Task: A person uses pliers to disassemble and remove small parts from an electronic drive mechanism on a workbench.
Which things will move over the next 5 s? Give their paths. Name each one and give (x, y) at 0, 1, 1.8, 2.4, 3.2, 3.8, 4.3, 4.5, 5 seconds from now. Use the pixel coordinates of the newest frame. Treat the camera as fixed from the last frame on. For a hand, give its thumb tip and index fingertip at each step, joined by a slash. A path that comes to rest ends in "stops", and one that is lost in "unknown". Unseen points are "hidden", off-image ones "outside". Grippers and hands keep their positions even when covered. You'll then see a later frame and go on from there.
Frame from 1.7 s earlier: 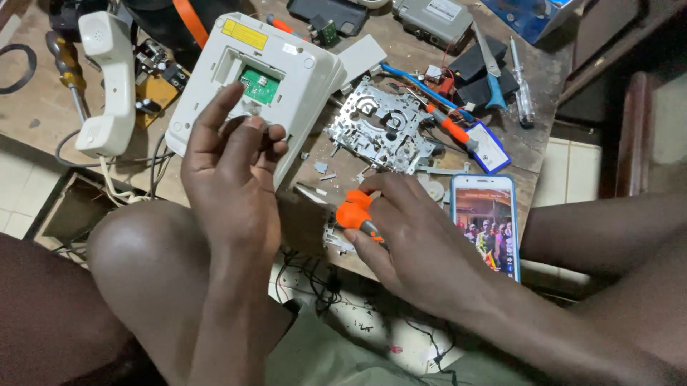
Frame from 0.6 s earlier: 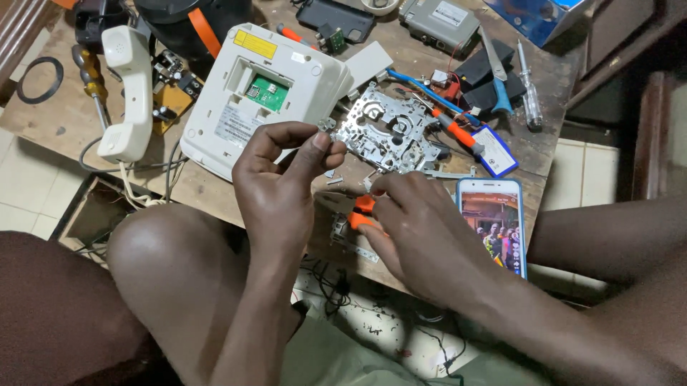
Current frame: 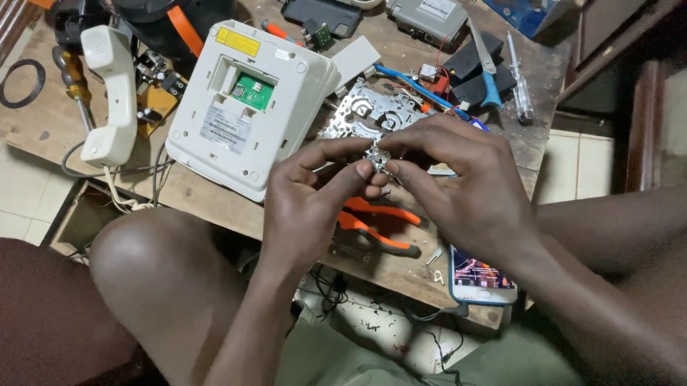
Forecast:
orange-handled pliers: (352, 217) (352, 217) (354, 210) (357, 195) (370, 167) (370, 169) (380, 165) (374, 171) (377, 175)
small metal bracket: (377, 157) (383, 166) (341, 142) (284, 126) (301, 132) (303, 134) (307, 130) (301, 135) (307, 158)
left hand: (369, 165)/(372, 144) (369, 168)/(372, 157) (333, 143)/(332, 127) (271, 124)/(250, 100) (287, 128)/(279, 108) (291, 128)/(283, 109) (313, 143)/(306, 112) (309, 146)/(301, 124) (304, 138)/(301, 151)
right hand: (389, 163)/(380, 144) (393, 163)/(387, 155) (365, 242)/(367, 198) (357, 215)/(381, 220) (379, 179)/(384, 191) (375, 184)/(374, 185) (377, 183)/(403, 188) (374, 194)/(403, 191) (375, 195)/(411, 196)

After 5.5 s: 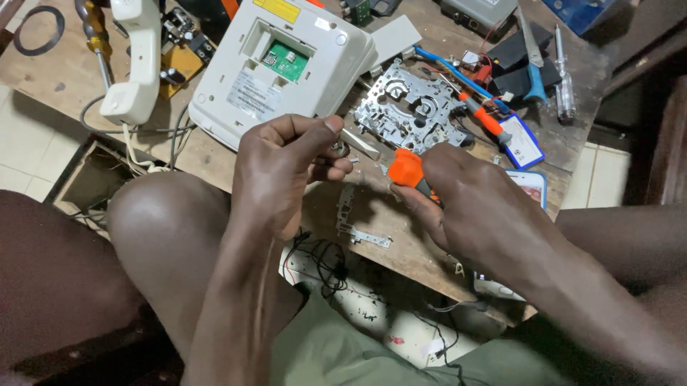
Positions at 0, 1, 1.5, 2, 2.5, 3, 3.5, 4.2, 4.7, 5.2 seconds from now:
orange-handled pliers: (407, 168) (400, 184) (377, 208) (387, 215) (387, 215) (387, 215) (387, 215) (387, 215) (381, 214) (379, 220)
small metal bracket: (337, 146) (327, 102) (342, 106) (410, 149) (422, 152) (418, 153) (424, 151) (415, 148) (378, 126) (370, 119)
left hand: (340, 124)/(339, 136) (313, 104)/(319, 94) (329, 109)/(333, 90) (397, 144)/(411, 129) (403, 146)/(414, 133) (401, 145)/(410, 132) (404, 147)/(413, 134) (390, 139)/(404, 131) (366, 126)/(373, 115) (374, 132)/(371, 103)
right hand: (400, 193)/(429, 191) (394, 205)/(402, 193) (374, 227)/(384, 211) (409, 166)/(423, 143) (441, 150)/(442, 139) (433, 160)/(427, 134) (435, 151)/(443, 131) (436, 154)/(433, 144) (383, 244)/(396, 207) (384, 251)/(392, 205)

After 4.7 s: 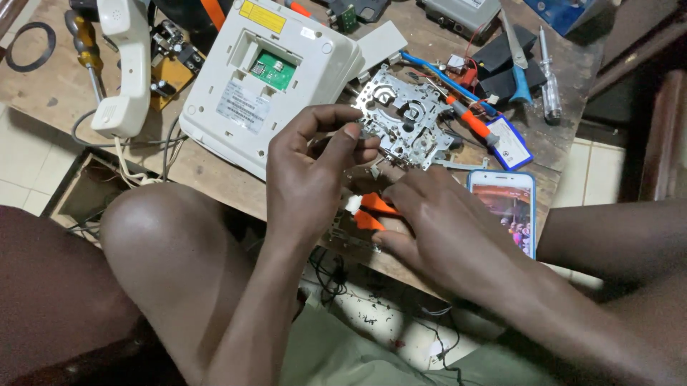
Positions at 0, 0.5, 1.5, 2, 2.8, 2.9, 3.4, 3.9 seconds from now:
orange-handled pliers: (372, 213) (371, 219) (403, 172) (415, 170) (407, 179) (407, 178) (403, 174) (409, 164)
small metal bracket: (365, 128) (357, 121) (329, 102) (339, 103) (340, 116) (340, 115) (330, 108) (331, 103)
left hand: (353, 127)/(360, 116) (361, 133)/(358, 105) (328, 113)/(327, 76) (335, 110)/(343, 78) (334, 115)/(336, 96) (333, 115)/(337, 98) (319, 107)/(320, 88) (336, 113)/(321, 71)
right hand: (376, 243)/(388, 207) (377, 250)/(384, 205) (427, 157)/(378, 183) (432, 153)/(419, 190) (415, 172)/(403, 224) (414, 173)/(405, 228) (418, 173)/(388, 214) (417, 159)/(399, 208)

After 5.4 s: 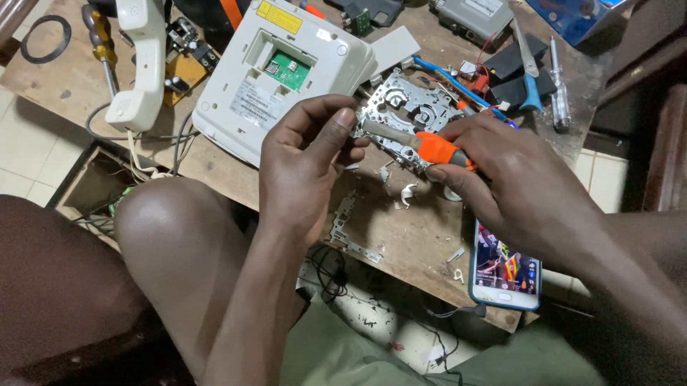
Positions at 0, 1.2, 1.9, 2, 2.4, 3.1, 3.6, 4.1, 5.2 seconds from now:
orange-handled pliers: (435, 149) (431, 154) (421, 163) (415, 161) (410, 159) (426, 162) (433, 153) (446, 127) (450, 128)
small metal bracket: (361, 122) (357, 127) (346, 131) (344, 130) (343, 122) (346, 115) (358, 115) (388, 127) (377, 125)
left hand: (349, 117)/(353, 103) (353, 113)/(353, 100) (344, 119)/(344, 109) (338, 120)/(341, 113) (334, 108)/(337, 98) (335, 104)/(335, 87) (343, 109)/(344, 96) (374, 126)/(375, 116) (367, 125)/(363, 106)
right hand: (437, 170)/(441, 149) (429, 175)/(435, 148) (420, 186)/(432, 175) (413, 183)/(431, 169) (404, 179)/(427, 185) (438, 161)/(469, 208) (438, 156)/(454, 201) (438, 148)/(419, 137) (440, 152)/(420, 132)

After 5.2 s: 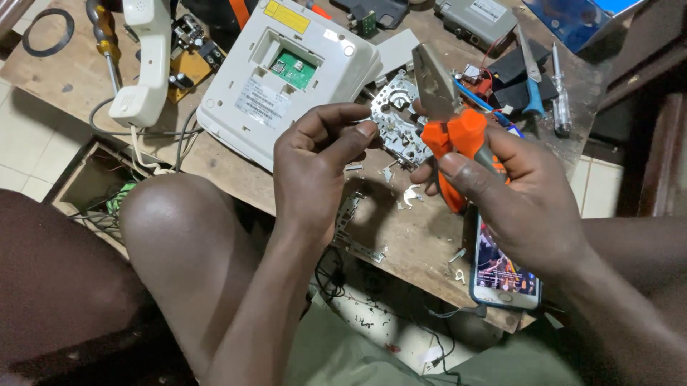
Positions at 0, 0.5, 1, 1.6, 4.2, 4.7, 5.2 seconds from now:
orange-handled pliers: (455, 133) (459, 130) (433, 145) (386, 194) stops
small metal bracket: (382, 129) (386, 127) (353, 115) (341, 108) (339, 106) (345, 107) (366, 106)
left hand: (373, 128)/(369, 110) (375, 130)/(372, 114) (340, 116)/(340, 103) (333, 114)/(324, 106) (330, 108)/(325, 95) (334, 109)/(329, 94) (357, 110)/(360, 96)
right hand: (446, 157)/(425, 137) (450, 149)/(426, 123) (431, 166)/(425, 185) (380, 221)/(403, 210) unknown

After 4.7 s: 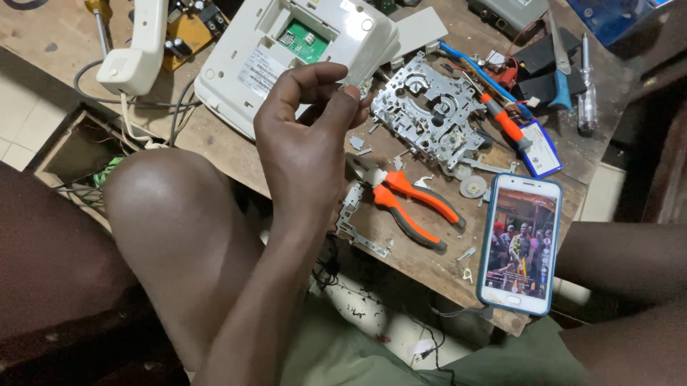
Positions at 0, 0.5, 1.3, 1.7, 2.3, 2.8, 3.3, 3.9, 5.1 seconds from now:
small metal bracket: (362, 87) (385, 88) (443, 94) (452, 98) (485, 112) (486, 113) (495, 118) (487, 115) (483, 146)
left hand: (350, 88)/(345, 71) (376, 91)/(378, 76) (432, 91)/(439, 79) (442, 93)/(446, 85) (468, 111)/(475, 101) (471, 111)/(476, 100) (482, 113)/(482, 111) (480, 117)/(477, 93) (476, 155)/(485, 99)

